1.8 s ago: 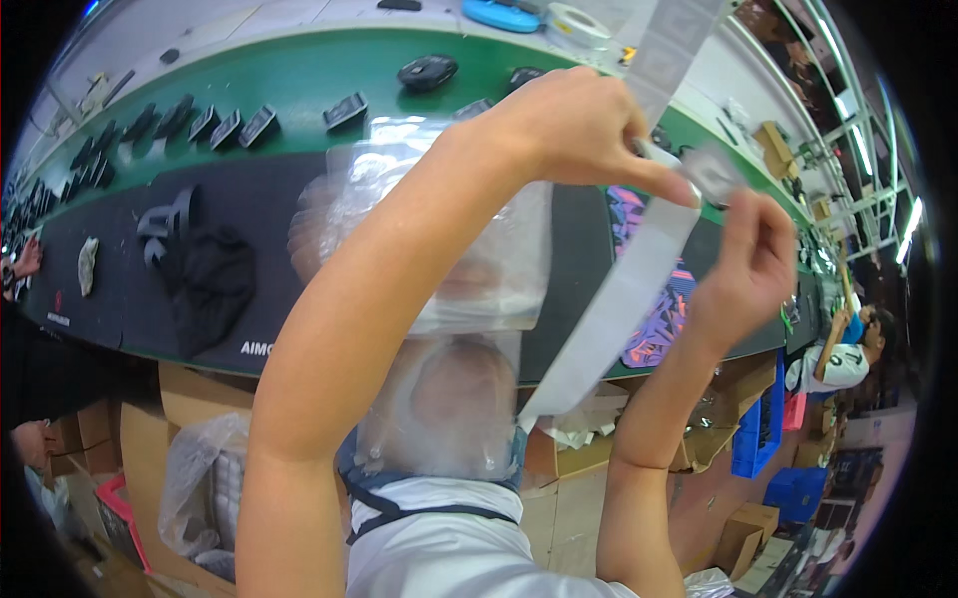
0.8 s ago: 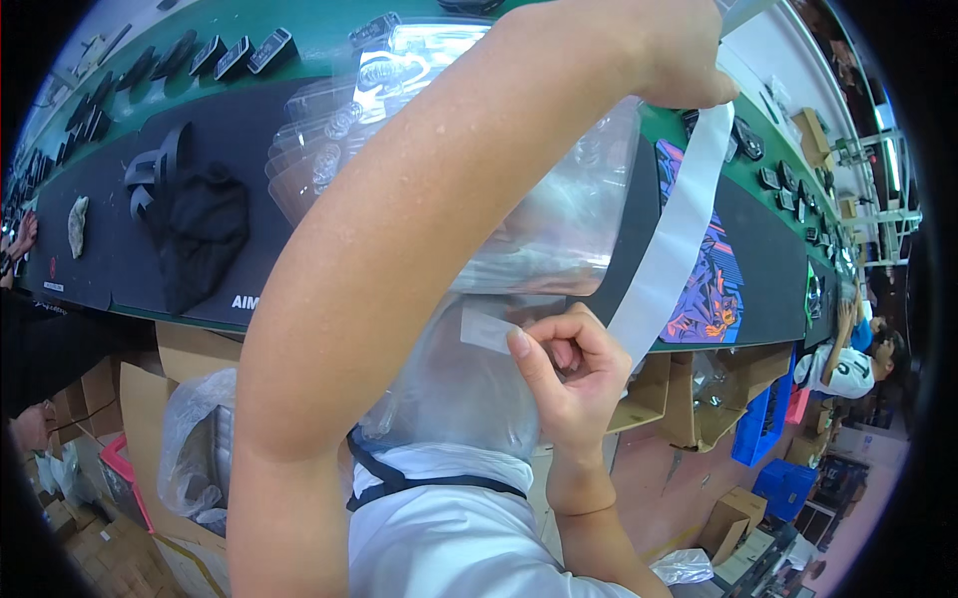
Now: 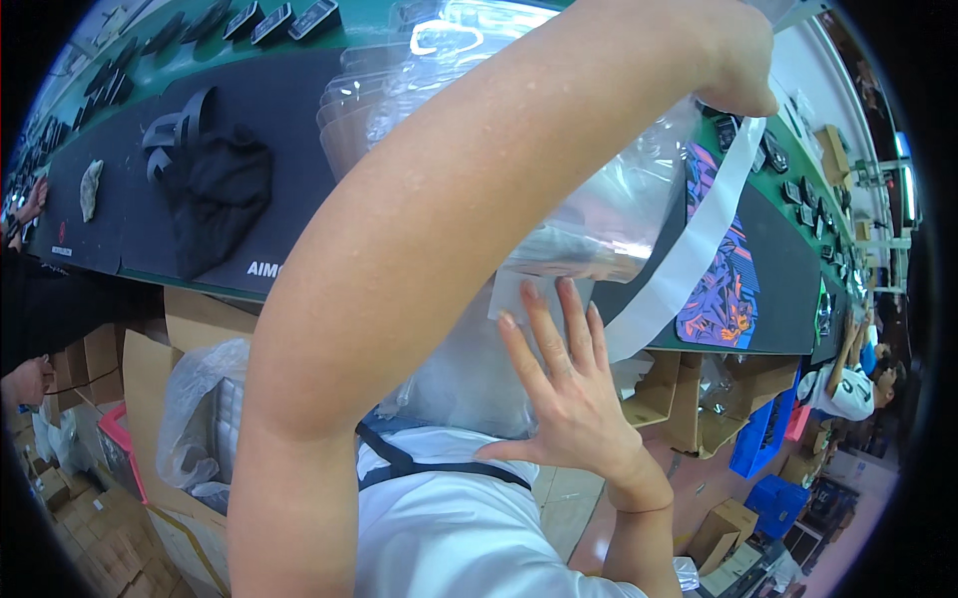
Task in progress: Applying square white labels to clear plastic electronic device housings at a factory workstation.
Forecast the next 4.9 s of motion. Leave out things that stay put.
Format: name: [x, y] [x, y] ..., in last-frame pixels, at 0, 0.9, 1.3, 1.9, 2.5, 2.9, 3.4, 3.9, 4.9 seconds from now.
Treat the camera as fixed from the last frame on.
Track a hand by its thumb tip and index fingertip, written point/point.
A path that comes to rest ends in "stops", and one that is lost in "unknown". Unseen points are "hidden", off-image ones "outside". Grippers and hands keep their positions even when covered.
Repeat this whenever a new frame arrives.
long label backing strip: [747, 142] [729, 130] [838, 141] [683, 43] [716, 120] [734, 153] [769, 175] [739, 125] [751, 142]
stack of clear plastic housings: [591, 194] [563, 189] [532, 114] [577, 152] [576, 179] stops
square white label: hidden hidden hidden hidden [776, 95] [784, 126] [845, 214] [527, 321] [504, 295]
left hand: [766, 97]/[734, 65] [757, 106]/[711, 75] [780, 300]/[814, 184] [723, 40]/[737, 6] [744, 91]/[739, 85] [767, 151]/[727, 120] [762, 169]/[745, 105] [729, 104]/[709, 63] [749, 108]/[716, 66]
right hand: [485, 430]/[505, 313] [520, 276]/[657, 162] [544, 204]/[594, 173] [538, 255]/[592, 183] [777, 161]/[797, 151] [808, 130]/[799, 135] [857, 247]/[852, 248] [547, 318]/[563, 325] [527, 311]/[543, 288]

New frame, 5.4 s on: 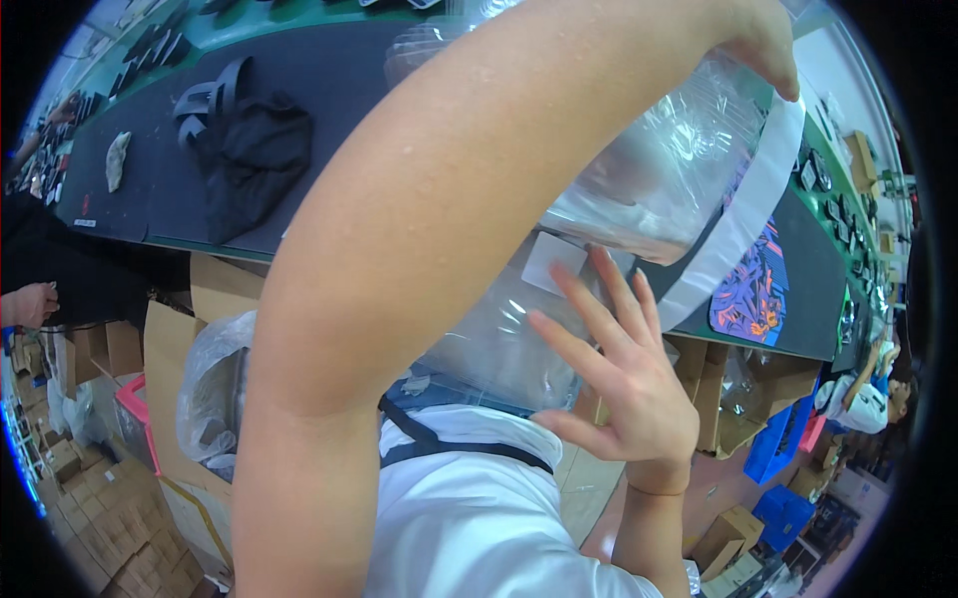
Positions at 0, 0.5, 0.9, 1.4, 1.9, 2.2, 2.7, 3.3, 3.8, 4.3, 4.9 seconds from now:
long label backing strip: [781, 127] [776, 126] [769, 122] [813, 279] [788, 49] stops
stack of clear plastic housings: [644, 164] [644, 164] [621, 147] [552, 34] [628, 87] outside hidden [887, 287] [807, 276] [827, 275] [876, 338]
stack of clear plastic housings: [501, 329] [501, 329] [501, 329] [501, 329] [563, 267] [562, 215] [544, 257] [540, 156] [540, 160] [552, 159] [569, 171]
left hand: [784, 92]/[755, 52] [772, 85]/[746, 56] [769, 100]/[738, 60] [831, 167]/[824, 119] [500, 199]/[511, 189] [503, 196]/[507, 201] [501, 146]/[511, 147] [478, 162]/[488, 150] [479, 174]/[490, 160] [508, 176]/[513, 162] [537, 196]/[527, 154]
right hand: [540, 414]/[546, 310] [569, 320]/[583, 279] [543, 281]/[720, 192] [627, 190]/[649, 166] [645, 176]/[654, 156] [751, 88]/[751, 71] unknown

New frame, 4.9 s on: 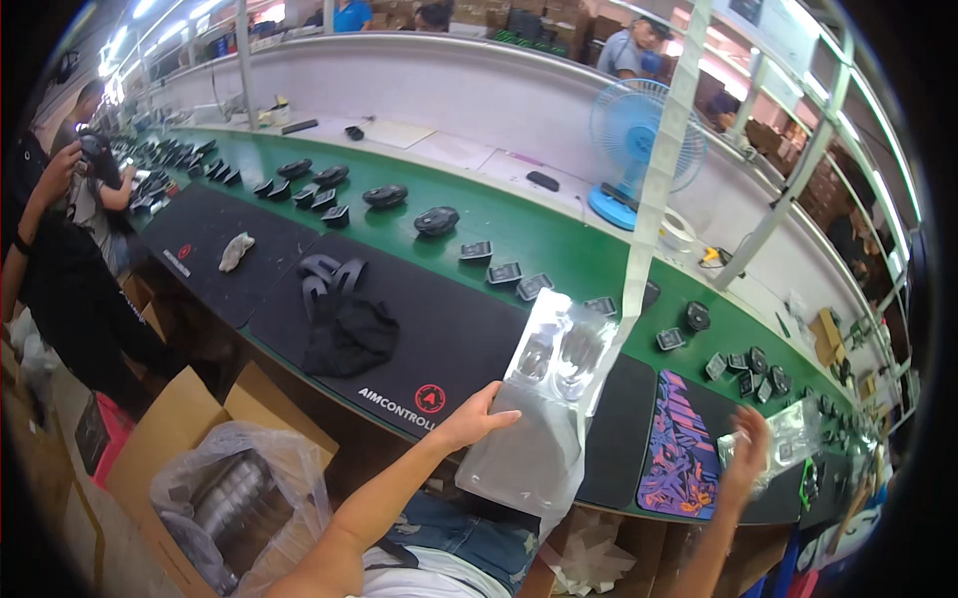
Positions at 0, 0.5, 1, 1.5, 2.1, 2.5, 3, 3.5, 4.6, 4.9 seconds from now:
long label backing strip: [633, 299] [616, 269] [621, 229] [675, 354] [657, 406] [648, 393] [635, 400] [635, 394] [626, 386] [622, 387]
stack of clear plastic housings: [542, 401] [534, 393] [533, 394] [534, 396] [534, 395] [528, 402] [532, 420] [524, 414] stops
left hand: [519, 414]/[518, 389] [510, 404]/[506, 379] [509, 397]/[507, 376] [512, 399]/[511, 378] [516, 395]/[510, 373] [513, 390]/[499, 356] [546, 389]/[548, 350] [620, 407]/[623, 375] [616, 407]/[604, 391] [613, 404]/[601, 390]
right hand: [742, 437]/[753, 412] [598, 273]/[656, 232] [620, 213]/[616, 198] [644, 369]/[633, 361] [610, 439]/[597, 437] [598, 427]/[582, 426] [590, 426]/[572, 427] [589, 429]/[579, 427] [602, 427]/[603, 428] [621, 407]/[615, 428]

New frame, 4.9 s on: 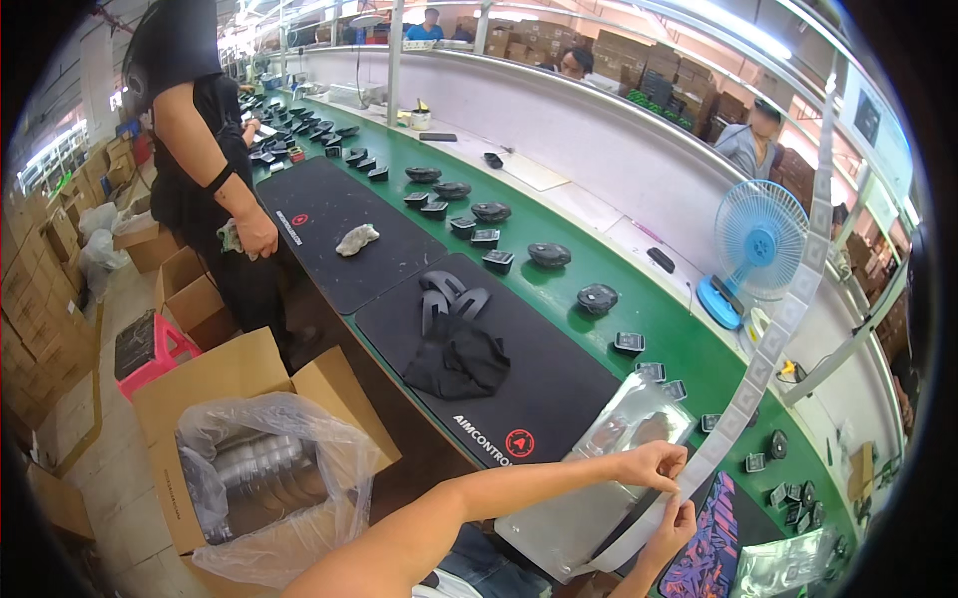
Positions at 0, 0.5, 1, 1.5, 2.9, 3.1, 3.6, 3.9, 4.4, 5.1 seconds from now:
long label backing strip: [690, 478] [681, 473] [681, 477] [670, 488] [686, 478] [687, 477] [686, 478] [684, 480] [701, 441] [723, 421]
square white label: hidden hidden hidden [687, 471] [588, 515] [585, 511] [591, 509] [589, 514] [597, 515] [610, 492]
left hand: [674, 491]/[669, 476] [672, 484]/[692, 467] [663, 501]/[694, 469] [662, 498]/[673, 489] [682, 458]/[688, 468] [682, 460]/[688, 470] [683, 466]/[689, 470] [677, 474]/[686, 471] [694, 428]/[705, 442] [721, 431]/[721, 408]
right hand: [678, 495]/[665, 514] [672, 499]/[660, 505] [662, 503]/[660, 494] [655, 507]/[662, 499] [594, 519]/[593, 523] [591, 517]/[594, 521] [533, 566]/[583, 515] [543, 585]/[556, 551] [584, 528]/[607, 512] [628, 452]/[662, 443]

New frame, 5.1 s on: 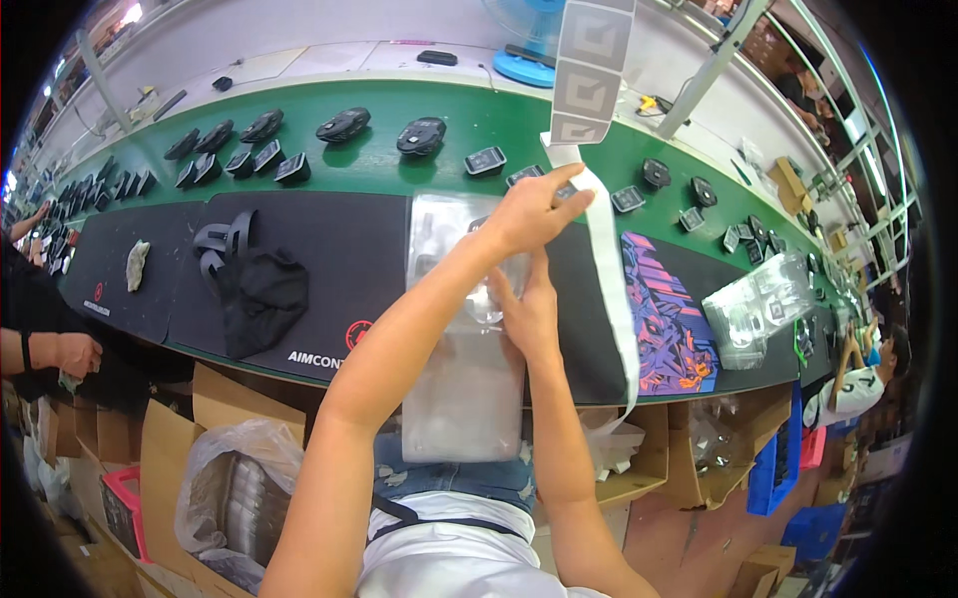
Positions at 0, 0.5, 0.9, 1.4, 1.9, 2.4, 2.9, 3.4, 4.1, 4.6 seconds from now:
long label backing strip: [587, 182] [582, 201] [583, 231] [596, 240] [601, 233] [602, 240] [602, 241] [600, 241] [574, 227] [551, 198]
square white label: [495, 333] [489, 307] stops
square white label: hidden hidden hidden [596, 248] [484, 389] [480, 398] [476, 395] [474, 389] [457, 379] [460, 378]
left hand: [591, 196]/[577, 169] [575, 247]/[590, 191] [565, 256]/[568, 247] [571, 248]/[579, 239] [590, 215]/[606, 219] [599, 218]/[610, 220] [600, 219]/[609, 221] [597, 233]/[600, 216] [564, 219]/[578, 208] [534, 168]/[561, 174]
right hand: [492, 272]/[530, 239] [548, 369]/[568, 320] [591, 256]/[610, 242] [613, 267]/[629, 272] [502, 384]/[511, 388] [498, 390]/[506, 392] [495, 388]/[504, 390] [469, 418]/[486, 375] [461, 482]/[455, 409] [456, 398]/[469, 371]

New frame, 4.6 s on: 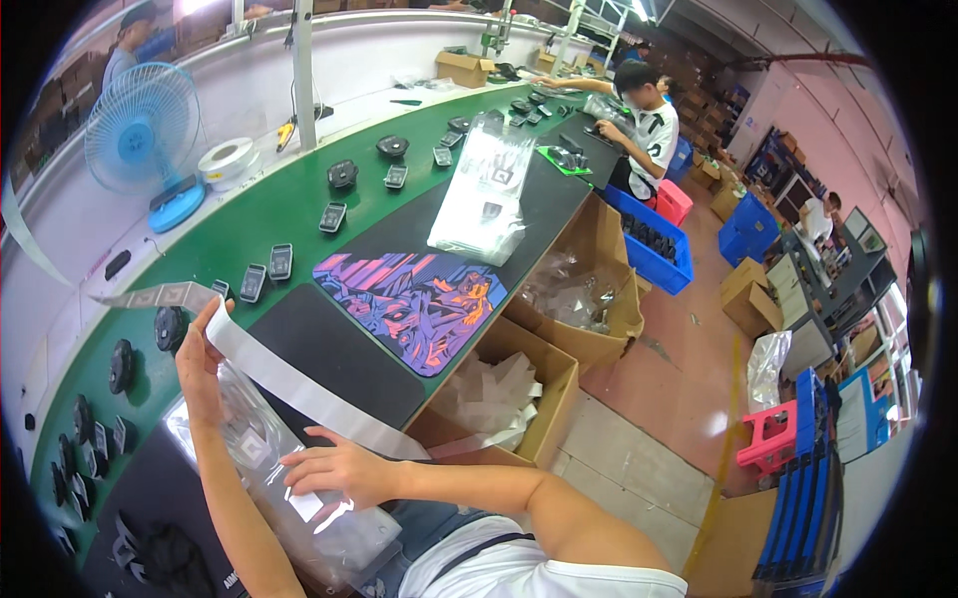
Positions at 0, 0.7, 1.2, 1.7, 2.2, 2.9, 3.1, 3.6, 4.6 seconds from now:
long label backing strip: [222, 326] [209, 307] [227, 325] [244, 307] [291, 334] [279, 340] stops
left hand: [188, 324]/[215, 298] [207, 345]/[199, 288] [237, 352]/[231, 317] [246, 322]/[251, 304] [296, 353]/[288, 317] [293, 364]/[293, 354] [290, 359]/[292, 353] [284, 362]/[289, 357] [250, 338]/[279, 325]
right hand: [322, 516]/[301, 495] [232, 433]/[246, 376] [266, 455]/[261, 388] [274, 460]/[277, 398] [338, 458]/[326, 429] [295, 352]/[306, 344] [295, 355]/[307, 347] [298, 350]/[311, 343] [323, 505]/[330, 497]

